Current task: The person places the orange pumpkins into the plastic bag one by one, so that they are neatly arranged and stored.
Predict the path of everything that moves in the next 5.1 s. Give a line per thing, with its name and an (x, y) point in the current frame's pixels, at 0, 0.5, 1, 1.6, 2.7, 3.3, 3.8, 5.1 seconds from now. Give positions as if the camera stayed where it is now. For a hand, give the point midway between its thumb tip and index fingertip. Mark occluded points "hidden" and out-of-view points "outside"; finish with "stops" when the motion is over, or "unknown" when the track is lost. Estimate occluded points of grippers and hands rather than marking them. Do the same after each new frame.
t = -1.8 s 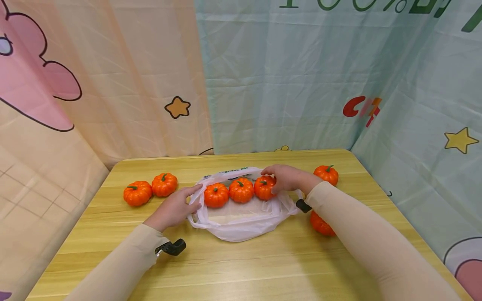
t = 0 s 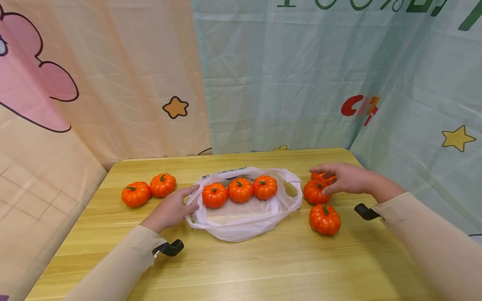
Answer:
small orange pumpkin: (325, 220) (325, 220) (325, 220) (325, 220) (324, 220) (322, 214) (316, 202) (264, 184)
right hand: (314, 184) (321, 197) (324, 209) (326, 215) (326, 218) (324, 212) (317, 201) (265, 181)

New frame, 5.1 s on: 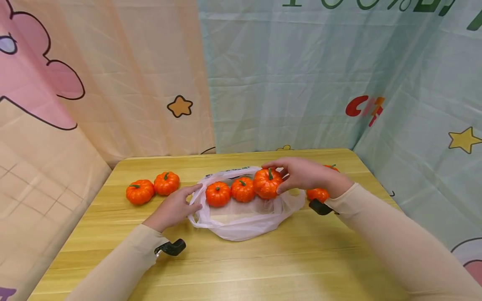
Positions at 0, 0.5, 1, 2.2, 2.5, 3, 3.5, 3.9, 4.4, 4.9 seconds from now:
small orange pumpkin: (268, 183) (252, 188) (238, 195) (225, 210) (223, 212) stops
right hand: (268, 180) (251, 186) (236, 194) (224, 208) (223, 211) (223, 213) (222, 213) (221, 212) (236, 191) (291, 169)

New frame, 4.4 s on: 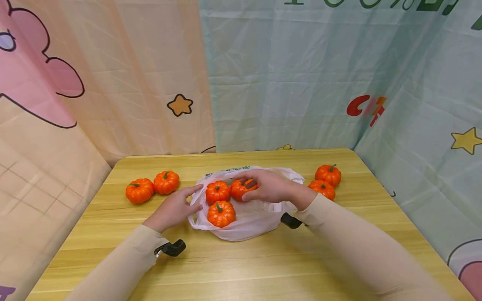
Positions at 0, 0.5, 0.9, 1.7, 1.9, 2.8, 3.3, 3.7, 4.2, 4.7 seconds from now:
small orange pumpkin: (322, 191) (322, 191) (322, 191) (321, 193) (321, 193) (321, 193) (321, 193) (323, 192) (318, 173) (300, 170)
right hand: (236, 191) (292, 169) (316, 178) (320, 189) (321, 191) (320, 191) (320, 192) (322, 190) (318, 172) (299, 169)

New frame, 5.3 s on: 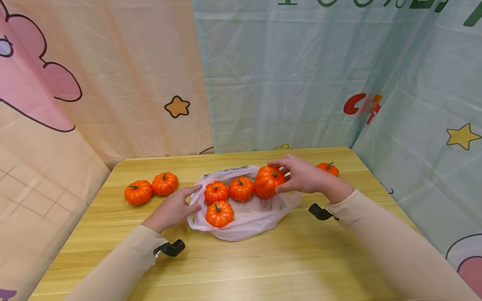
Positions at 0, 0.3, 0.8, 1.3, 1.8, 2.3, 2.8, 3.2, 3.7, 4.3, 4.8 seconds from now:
small orange pumpkin: (270, 181) (260, 187) (251, 196) (248, 203) (247, 207) (247, 210) stops
right hand: (271, 179) (260, 186) (250, 196) (247, 202) (245, 206) (246, 209) stops

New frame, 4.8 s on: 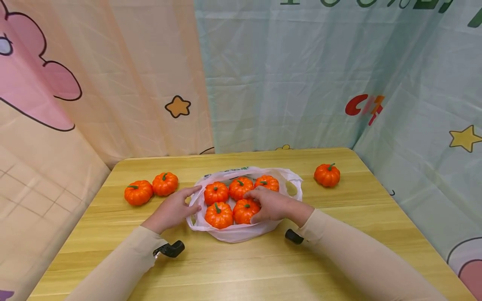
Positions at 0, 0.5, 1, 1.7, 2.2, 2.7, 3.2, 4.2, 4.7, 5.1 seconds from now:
small orange pumpkin: (327, 176) (327, 176) (327, 176) (327, 176) (327, 176) (327, 176) (326, 175) (327, 175) (326, 175) (318, 161)
right hand: (245, 212) (246, 211) (256, 183) (314, 156) (326, 165) (327, 170) (327, 172) (327, 172) (326, 171) (318, 157)

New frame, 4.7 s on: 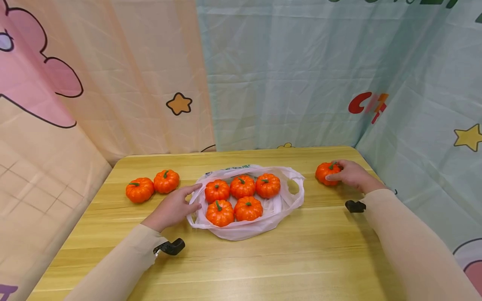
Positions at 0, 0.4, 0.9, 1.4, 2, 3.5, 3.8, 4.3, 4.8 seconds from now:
small orange pumpkin: (328, 174) (321, 159) (292, 163) (274, 177) (273, 191) (274, 205) stops
right hand: (328, 170) (320, 156) (291, 159) (273, 175) (269, 189) (273, 203) stops

